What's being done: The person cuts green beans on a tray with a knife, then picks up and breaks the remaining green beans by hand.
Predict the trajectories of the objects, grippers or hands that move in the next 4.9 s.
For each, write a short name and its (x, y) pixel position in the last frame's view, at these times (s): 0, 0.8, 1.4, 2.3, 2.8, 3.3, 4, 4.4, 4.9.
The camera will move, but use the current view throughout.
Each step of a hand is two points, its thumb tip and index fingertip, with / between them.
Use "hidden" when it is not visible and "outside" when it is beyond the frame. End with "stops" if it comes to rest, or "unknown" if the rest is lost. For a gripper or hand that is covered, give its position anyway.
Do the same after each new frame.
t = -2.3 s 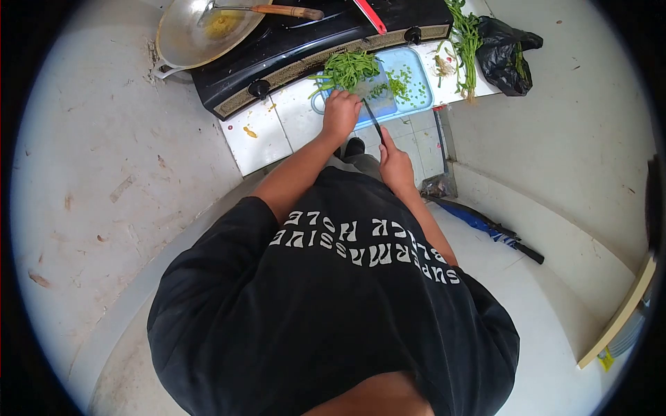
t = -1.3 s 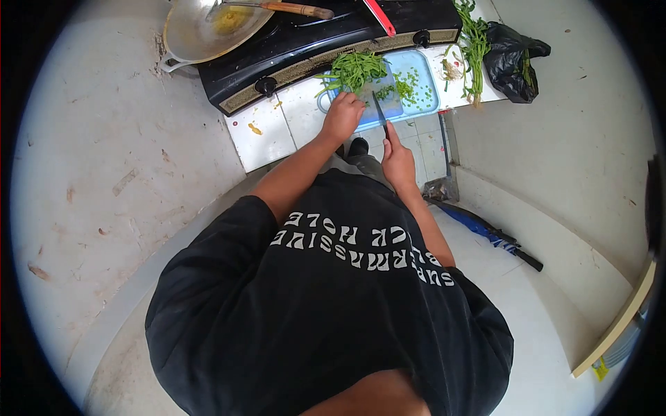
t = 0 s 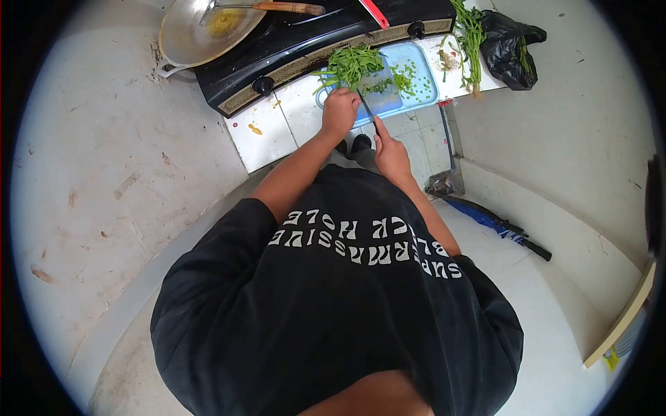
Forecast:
black-handled kitchen knife: (369, 112) (368, 115) (379, 116) (397, 102) (395, 95) (403, 101) (425, 99) (427, 107) (411, 102)
small bunch of green bean stalks: hidden hidden hidden hidden hidden hidden (369, 103) (372, 92) (385, 93)
left hand: (358, 102)/(358, 100) (355, 104)/(354, 101) (354, 105)/(348, 100) (351, 97)/(346, 85) (352, 93)/(346, 85) (352, 93)/(348, 91) (379, 107)/(377, 103) (351, 102)/(345, 85) (384, 97)/(383, 94)
right hand: (377, 138)/(377, 117) (373, 140)/(374, 119) (383, 141)/(385, 120) (396, 125)/(401, 107) (395, 118)/(398, 101) (405, 127)/(410, 107) (428, 121)/(431, 102) (433, 128)/(434, 110) (419, 128)/(418, 106)

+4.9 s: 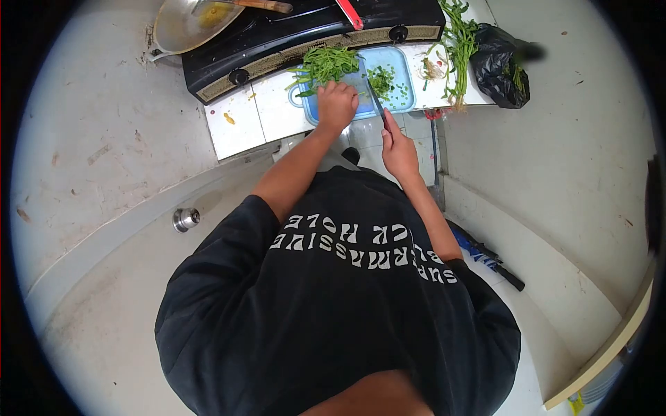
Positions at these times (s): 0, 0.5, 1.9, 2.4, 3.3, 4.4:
black-handled kitchen knife: (379, 105) (370, 105) (363, 107) (362, 108) (360, 109) (372, 112)
right hand: (384, 133)/(386, 110) (377, 131)/(375, 109) (371, 134)/(370, 112) (371, 134)/(369, 112) (366, 135)/(366, 112) (378, 138)/(378, 115)

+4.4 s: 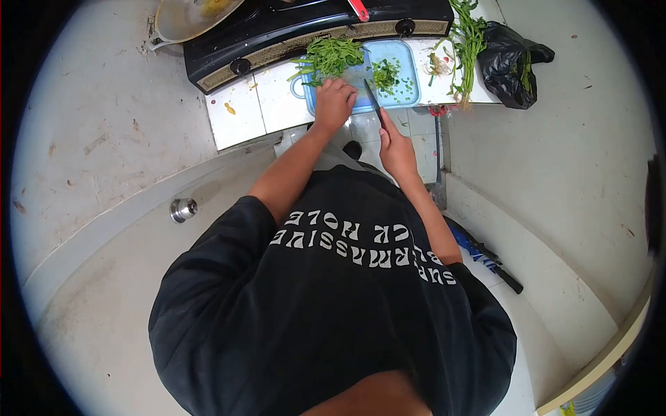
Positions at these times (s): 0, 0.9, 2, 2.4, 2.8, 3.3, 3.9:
black-handled kitchen knife: (376, 105) (363, 102) (359, 106) (361, 104) (356, 105) (368, 102) (380, 100)
small bunch of green bean stalks: (356, 89) hidden (346, 91) (346, 89) (343, 91) (341, 90) (345, 87)
right hand: (381, 132)/(382, 109) (370, 130)/(369, 107) (365, 132)/(365, 109) (367, 131)/(368, 108) (361, 132)/(362, 109) (370, 130)/(372, 107) (382, 125)/(385, 104)

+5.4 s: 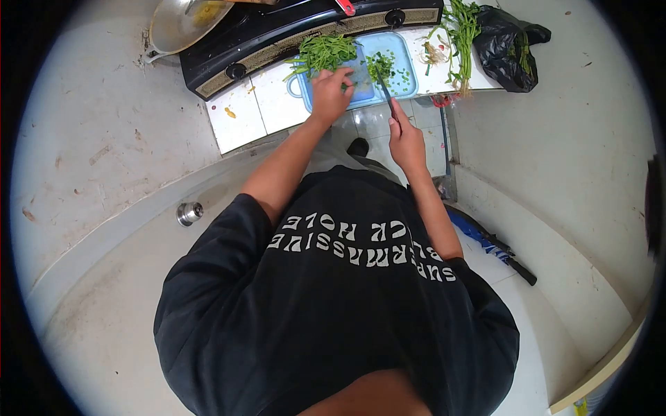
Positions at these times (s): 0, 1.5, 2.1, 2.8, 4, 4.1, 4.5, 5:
black-handled kitchen knife: (388, 98) (365, 94) (370, 90) (368, 90) (357, 90) (361, 96) (359, 91) (361, 101)
left hand: (352, 89)/(354, 73) (354, 90)/(354, 86) (352, 92)/(352, 88) (351, 91)/(349, 88) (347, 91)/(346, 90) (347, 88)/(345, 86) (347, 91)/(345, 89) (343, 100)/(345, 88)
right hand: (392, 122)/(394, 102) (372, 122)/(372, 98) (375, 119)/(376, 96) (373, 121)/(374, 97) (365, 119)/(364, 95) (369, 126)/(368, 102) (368, 120)/(367, 98) (369, 128)/(367, 103)

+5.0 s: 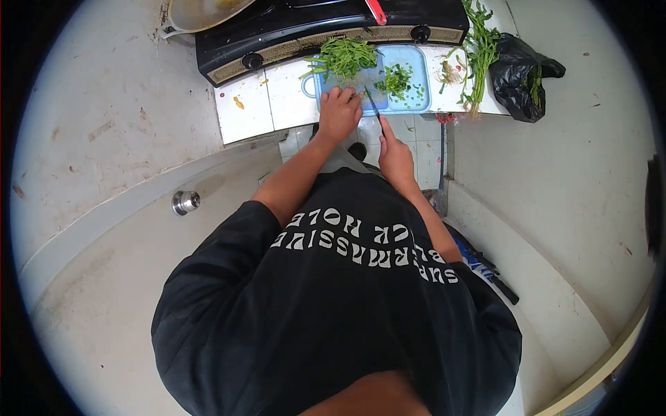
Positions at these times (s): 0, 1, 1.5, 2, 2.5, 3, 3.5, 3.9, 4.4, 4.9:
black-handled kitchen knife: (376, 110) (383, 103) (368, 100) (365, 106) (368, 111) (361, 106) (359, 109) (358, 110) (358, 109) (362, 104)
left hand: (358, 106)/(362, 95) (357, 105)/(358, 93) (352, 102)/(354, 96) (351, 103)/(351, 100) (350, 101)/(340, 92) (352, 102)/(339, 92) (350, 105)/(340, 93) (346, 103)/(335, 87) (343, 102)/(330, 85) (344, 105)/(335, 87)
right hand: (380, 138)/(381, 114) (384, 135)/(389, 110) (373, 128)/(374, 105) (372, 134)/(372, 110) (374, 141)/(376, 116) (367, 138)/(368, 114) (365, 137)/(365, 114) (365, 140)/(364, 116) (364, 141)/(365, 116) (363, 133)/(368, 110)

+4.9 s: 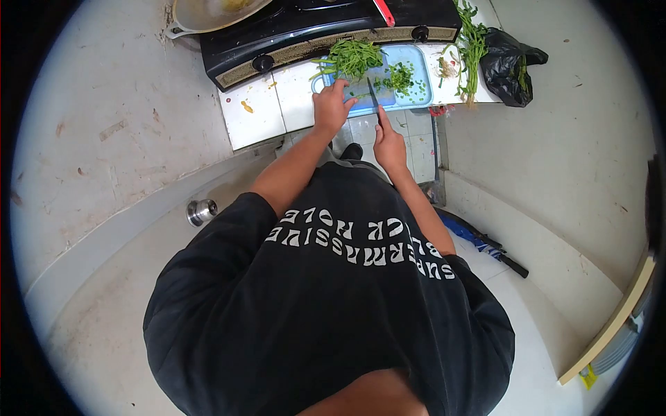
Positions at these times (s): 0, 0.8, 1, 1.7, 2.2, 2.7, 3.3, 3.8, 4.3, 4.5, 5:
black-handled kitchen knife: (375, 101) (363, 107) (361, 100) (373, 102) (392, 100) (412, 108) (438, 96) (436, 101) (434, 104) (428, 100) (423, 100)
left hand: (356, 102)/(346, 86) (354, 100)/(343, 78) (353, 101)/(343, 79) (344, 105)/(338, 81) (345, 106)/(341, 84) (374, 95)/(369, 81) (386, 84)/(382, 82) (375, 78)/(370, 74) (370, 56)/(370, 45) (361, 61)/(360, 51) (365, 57)/(366, 53)
right hand: (377, 128)/(381, 105) (366, 135)/(368, 112) (365, 126)/(367, 103) (372, 129)/(374, 107) (394, 129)/(397, 109) (411, 134)/(415, 113) (440, 121)/(444, 102) (440, 124)/(443, 104) (436, 127)/(440, 107) (431, 124)/(434, 105) (423, 124)/(430, 104)

